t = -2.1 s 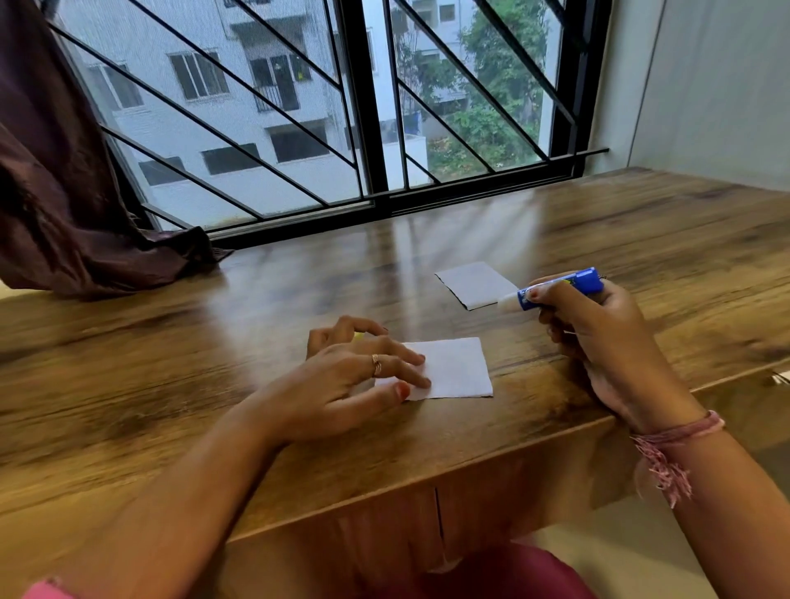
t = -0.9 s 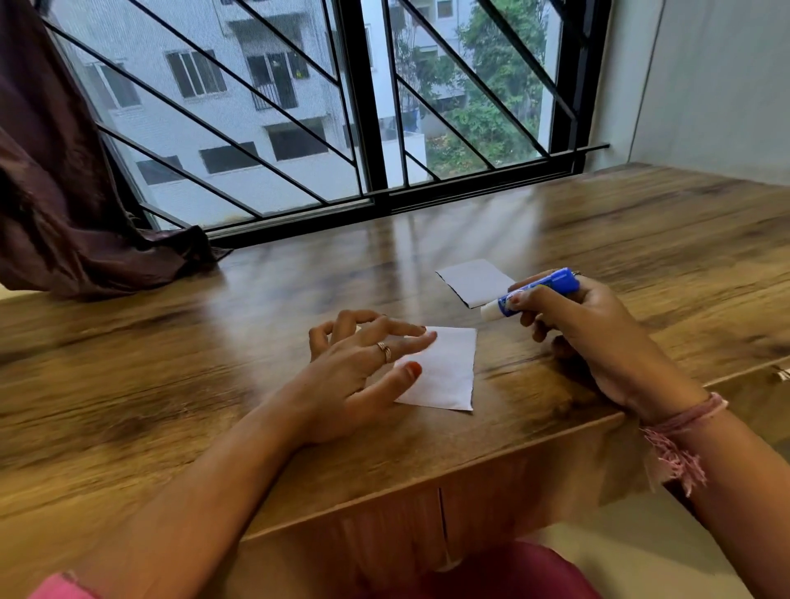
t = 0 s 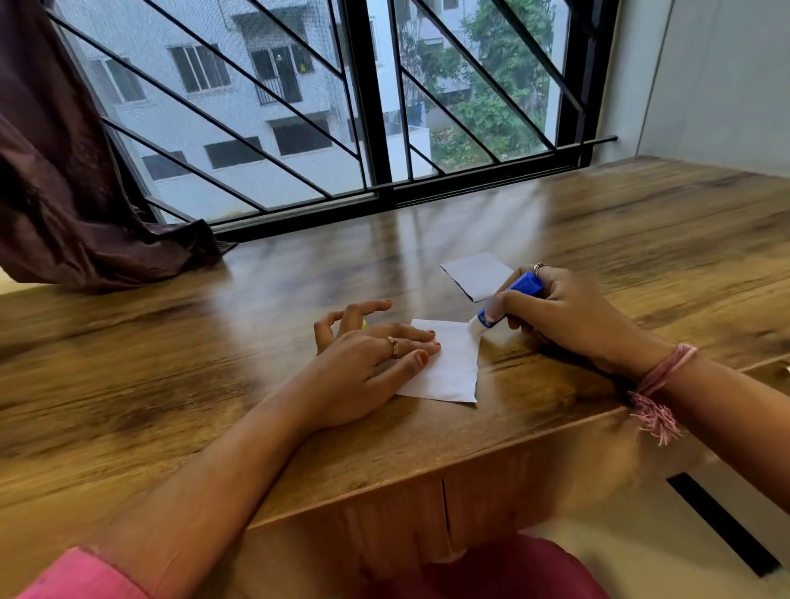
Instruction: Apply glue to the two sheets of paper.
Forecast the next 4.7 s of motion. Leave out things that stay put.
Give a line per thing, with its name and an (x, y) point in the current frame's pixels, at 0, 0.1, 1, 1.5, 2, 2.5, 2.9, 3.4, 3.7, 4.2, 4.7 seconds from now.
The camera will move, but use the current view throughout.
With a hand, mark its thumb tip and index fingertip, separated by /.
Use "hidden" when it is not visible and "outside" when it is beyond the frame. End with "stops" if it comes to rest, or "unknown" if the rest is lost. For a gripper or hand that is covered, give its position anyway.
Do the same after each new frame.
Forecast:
blue glue stick: (506, 303) (506, 303) (508, 302) (505, 309) (503, 316) (503, 321) (499, 337) (498, 341) (496, 347) (495, 350) (497, 341)
right hand: (490, 299)/(498, 306) (488, 300)/(498, 308) (492, 299)/(498, 306) (487, 305)/(494, 314) (483, 313)/(492, 325) (491, 321)/(488, 326) (488, 336)/(484, 337) (489, 336)/(483, 338) (485, 346)/(480, 345) (489, 348)/(479, 346) (493, 341)/(483, 337)

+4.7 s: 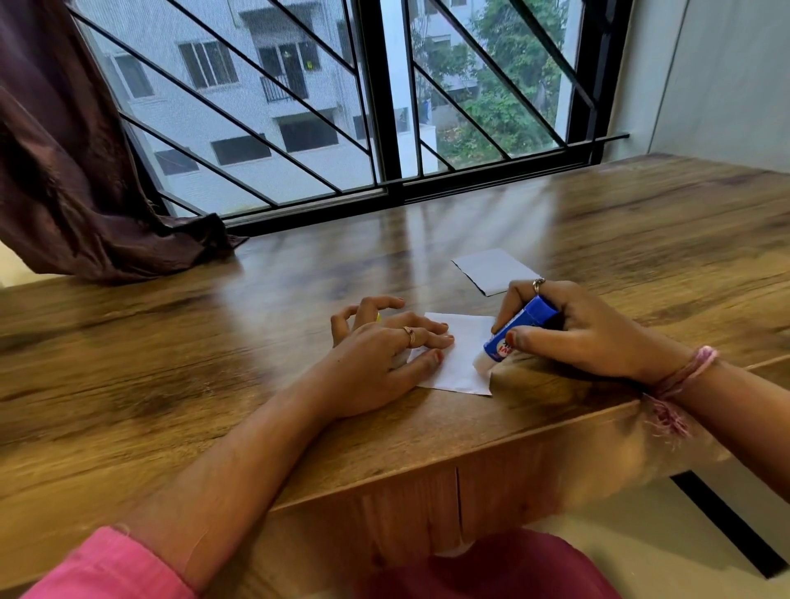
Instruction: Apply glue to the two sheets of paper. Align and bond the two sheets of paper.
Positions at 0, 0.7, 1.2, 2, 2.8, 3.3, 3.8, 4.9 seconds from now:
blue glue stick: (513, 333) (518, 317) (519, 315) (538, 263) (452, 262) (384, 264) (378, 278) (380, 275)
left hand: (439, 350)/(457, 337) (440, 350)/(458, 336) (440, 351)/(458, 337) (440, 350)/(457, 332) (322, 275)/(328, 268) (320, 279)/(322, 271) (321, 280)/(323, 272) (406, 310)/(412, 300)
right hand: (509, 333)/(498, 329) (509, 319)/(503, 319) (505, 319)/(504, 319) (533, 260)/(530, 264) (457, 278)/(450, 251) (394, 284)/(383, 267) (387, 296)/(376, 278) (477, 282)/(507, 256)

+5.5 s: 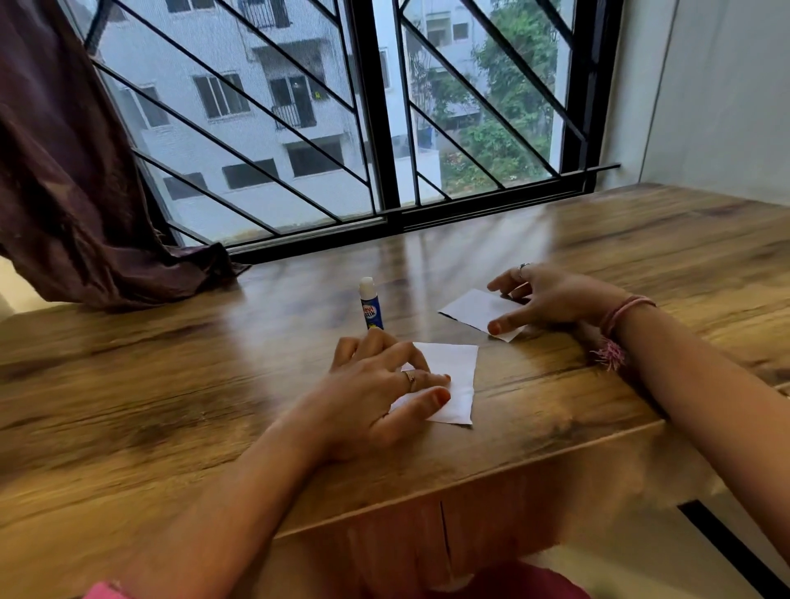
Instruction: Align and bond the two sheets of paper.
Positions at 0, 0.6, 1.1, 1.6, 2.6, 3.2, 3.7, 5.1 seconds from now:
white paper sheet: (437, 382) (466, 370) (455, 376) stops
white paper sheet: (486, 312) (513, 316) (518, 313) (529, 282) (459, 349) (461, 359) stops
left hand: (439, 387)/(455, 372) (457, 371)/(471, 369) (401, 329)/(401, 330) (406, 368)/(402, 369) (400, 370)/(400, 368) (400, 374)/(402, 371) (401, 377)/(407, 373) (393, 382)/(416, 382)
right hand: (492, 332)/(485, 292) (518, 319)/(501, 288) (517, 325)/(517, 293) (538, 271)/(530, 262) (461, 332)/(445, 336) (463, 338)/(448, 343) stops

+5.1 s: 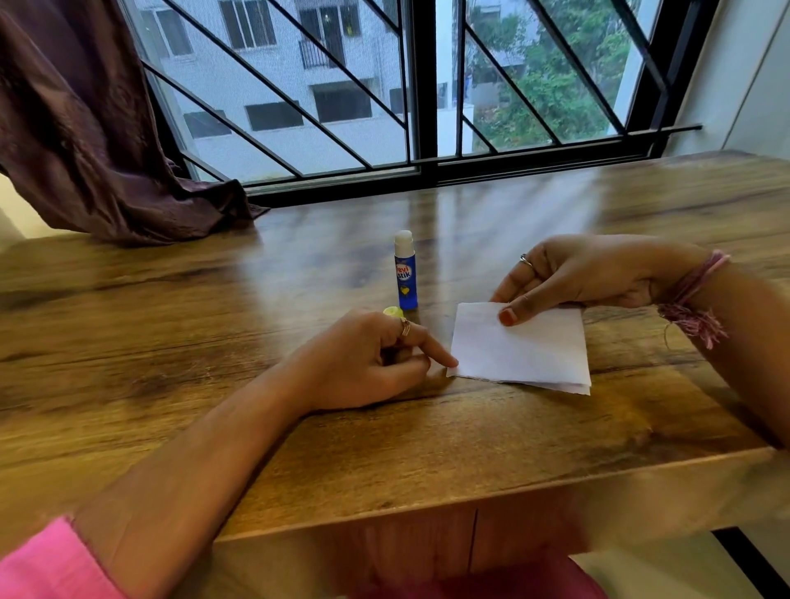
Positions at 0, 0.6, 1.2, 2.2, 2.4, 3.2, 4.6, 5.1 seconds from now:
right hand: (510, 316)/(490, 317) (514, 316)/(492, 313) (523, 315)/(504, 310) (520, 317)/(504, 311) (520, 317)/(504, 311) (533, 313)/(518, 299) (516, 347)/(468, 367) (572, 366)/(580, 387)

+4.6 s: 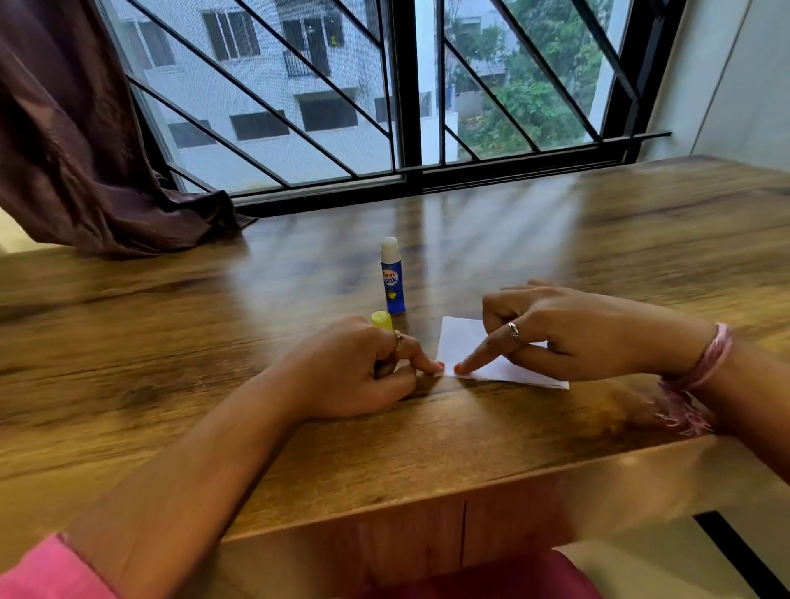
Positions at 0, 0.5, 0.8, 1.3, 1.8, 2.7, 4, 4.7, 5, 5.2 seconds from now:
white paper sheet: (499, 352) (499, 352) (499, 352) (499, 352) (500, 350) (494, 355) (488, 352) (489, 348) (490, 361) (490, 366)
left hand: (417, 366)/(444, 365) (418, 366)/(446, 365) (417, 363)/(445, 364) (417, 359)/(441, 364) (420, 350)/(440, 353) (463, 383)/(481, 364) (514, 451)/(530, 394) (482, 396)/(484, 389) (463, 357)/(453, 377) (470, 379)/(466, 375)
right hand: (498, 346)/(453, 368) (551, 363)/(559, 383) (587, 370)/(539, 383) (600, 372)/(568, 364) (579, 331)/(539, 320) (581, 357)/(529, 338) (593, 355)/(540, 340) (586, 377)/(536, 365) (582, 417)/(525, 408) (589, 389)/(529, 377)

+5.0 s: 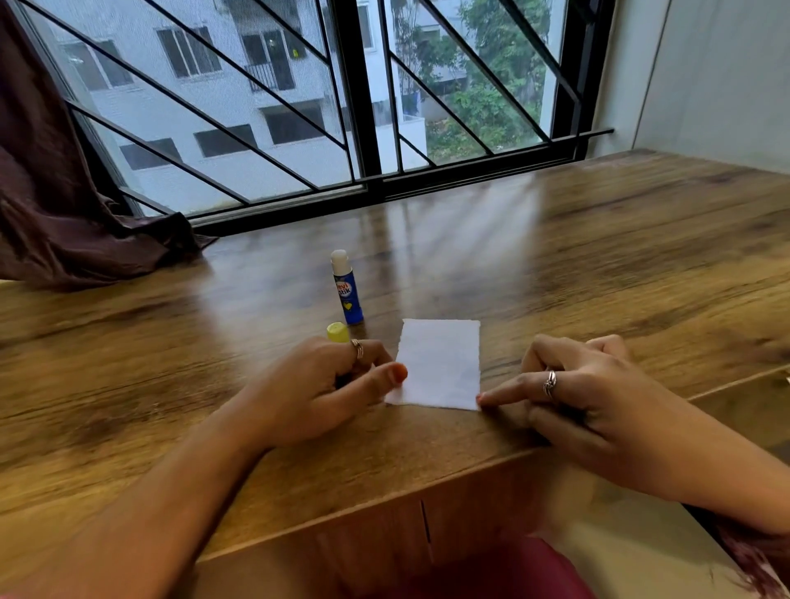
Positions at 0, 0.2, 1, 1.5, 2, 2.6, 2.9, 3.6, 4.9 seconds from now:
white paper sheet: (437, 363) (438, 368) (435, 368) (435, 368) (433, 368) (420, 364) (430, 367) stops
left hand: (405, 362)/(405, 382) (414, 383)/(416, 379) (439, 453)/(472, 407) (448, 460)/(472, 406) (444, 451)/(471, 409) (400, 368)/(398, 371) (397, 364)/(405, 353) (445, 455)/(482, 393) (447, 442)/(469, 397)
right hand: (517, 410)/(471, 405) (526, 382)/(473, 375) (513, 400)/(451, 399) (511, 373)/(456, 371) (506, 320)/(466, 322) (523, 376)/(475, 373) (520, 409)/(463, 407) (515, 406)/(450, 395) (525, 339)/(476, 338)

